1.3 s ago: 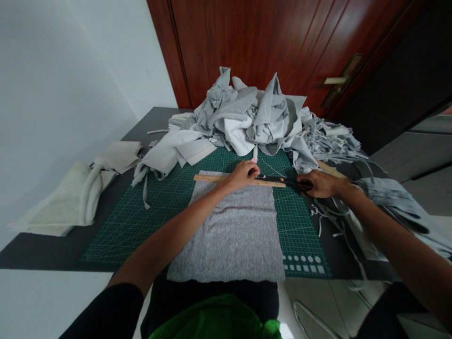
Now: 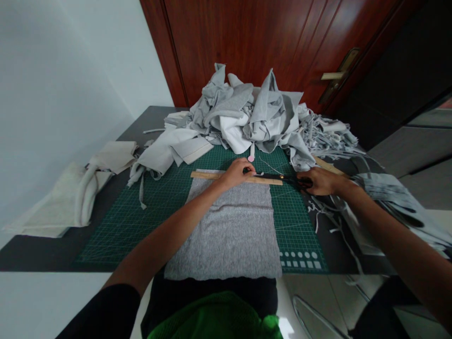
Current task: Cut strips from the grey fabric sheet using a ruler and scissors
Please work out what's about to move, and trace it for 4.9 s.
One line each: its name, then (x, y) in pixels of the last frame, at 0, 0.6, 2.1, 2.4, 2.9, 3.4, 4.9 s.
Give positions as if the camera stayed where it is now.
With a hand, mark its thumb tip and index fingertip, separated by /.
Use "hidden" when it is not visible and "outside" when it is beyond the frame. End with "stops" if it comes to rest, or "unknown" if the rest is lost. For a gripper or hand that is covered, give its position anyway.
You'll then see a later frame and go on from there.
left hand: (254, 173)/(254, 175) (256, 173)/(255, 176) (256, 173)/(255, 176) (257, 173)/(256, 176) (257, 173)/(256, 176) (254, 166)/(256, 170) (238, 170)/(239, 174)
right hand: (305, 191)/(305, 187) (304, 191)/(304, 187) (301, 190)/(302, 188) (299, 190)/(300, 187) (296, 190)/(297, 187) stops

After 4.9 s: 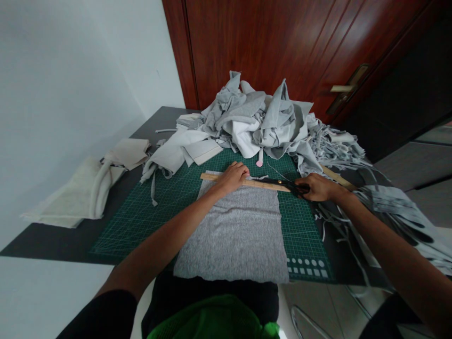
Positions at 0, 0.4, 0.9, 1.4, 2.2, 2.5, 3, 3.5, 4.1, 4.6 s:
left hand: (247, 174)/(247, 178) (254, 176)/(254, 178) (257, 177)/(257, 180) (259, 175)/(257, 179) (260, 175)/(259, 178) (260, 175)/(259, 178) (260, 175)/(258, 178) (252, 171)/(253, 174) (246, 175)/(246, 178) (249, 174)/(248, 178)

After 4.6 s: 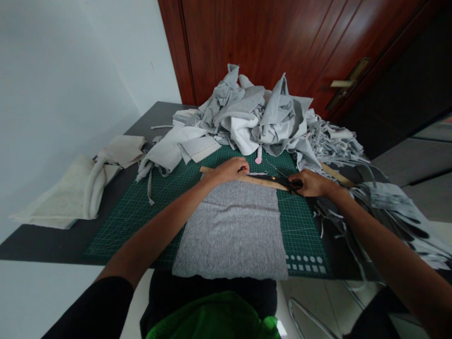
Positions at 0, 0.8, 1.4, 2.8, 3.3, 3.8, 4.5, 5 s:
black scissors: (278, 181) (276, 179) (275, 179) (275, 180) (273, 179) (267, 177) stops
right hand: (293, 192)/(297, 189) (291, 191)/(295, 188) (292, 190)/(295, 187) (293, 191)/(296, 189) (292, 189)/(293, 187) (283, 188)/(286, 185) stops

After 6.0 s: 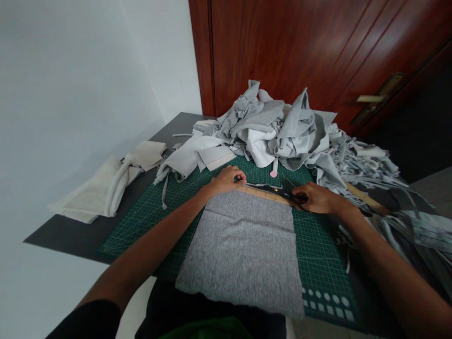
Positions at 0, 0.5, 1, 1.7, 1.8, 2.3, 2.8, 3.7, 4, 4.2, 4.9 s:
left hand: (244, 181)/(244, 183) (244, 180)/(244, 182) (245, 180)/(245, 185) (244, 179)/(244, 184) (244, 179)/(244, 184) (244, 179)/(244, 183) (244, 179)/(244, 184) (252, 184)/(251, 186) (254, 181)/(252, 185) stops

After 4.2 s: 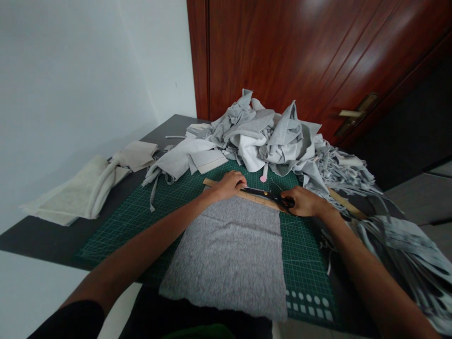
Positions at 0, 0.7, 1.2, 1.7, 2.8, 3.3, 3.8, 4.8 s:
left hand: (246, 186)/(244, 189) (247, 186)/(246, 190) (247, 186)/(246, 190) (247, 185)/(245, 190) (236, 181)/(236, 185) (231, 183)/(233, 185) (240, 185)/(240, 189) (241, 187)/(240, 190)
right hand: (289, 209)/(290, 207) (279, 207)/(283, 207) stops

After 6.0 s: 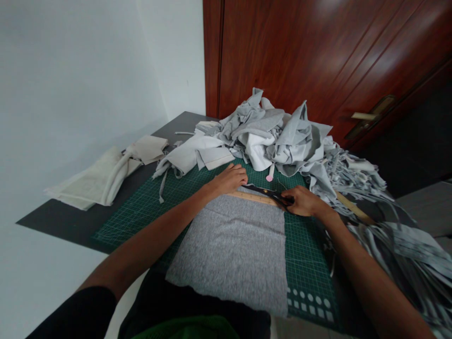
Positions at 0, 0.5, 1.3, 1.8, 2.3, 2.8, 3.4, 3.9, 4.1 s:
black scissors: (270, 193) (270, 193) (268, 192) (264, 190) (262, 191) (260, 190) (262, 190) stops
left hand: (247, 182)/(244, 186) (247, 182)/(244, 186) (246, 181)/(245, 184) (247, 182)/(245, 184) (247, 183)/(245, 186) (236, 173)/(236, 177) (234, 181)/(233, 183) (236, 178)/(237, 182) (237, 180)/(238, 184)
right hand: (285, 207)/(290, 207) (286, 206)/(290, 208) (283, 205)/(286, 206) (280, 202)/(284, 202) (277, 202)/(281, 203) (276, 204)/(279, 203) (280, 204)/(282, 203) stops

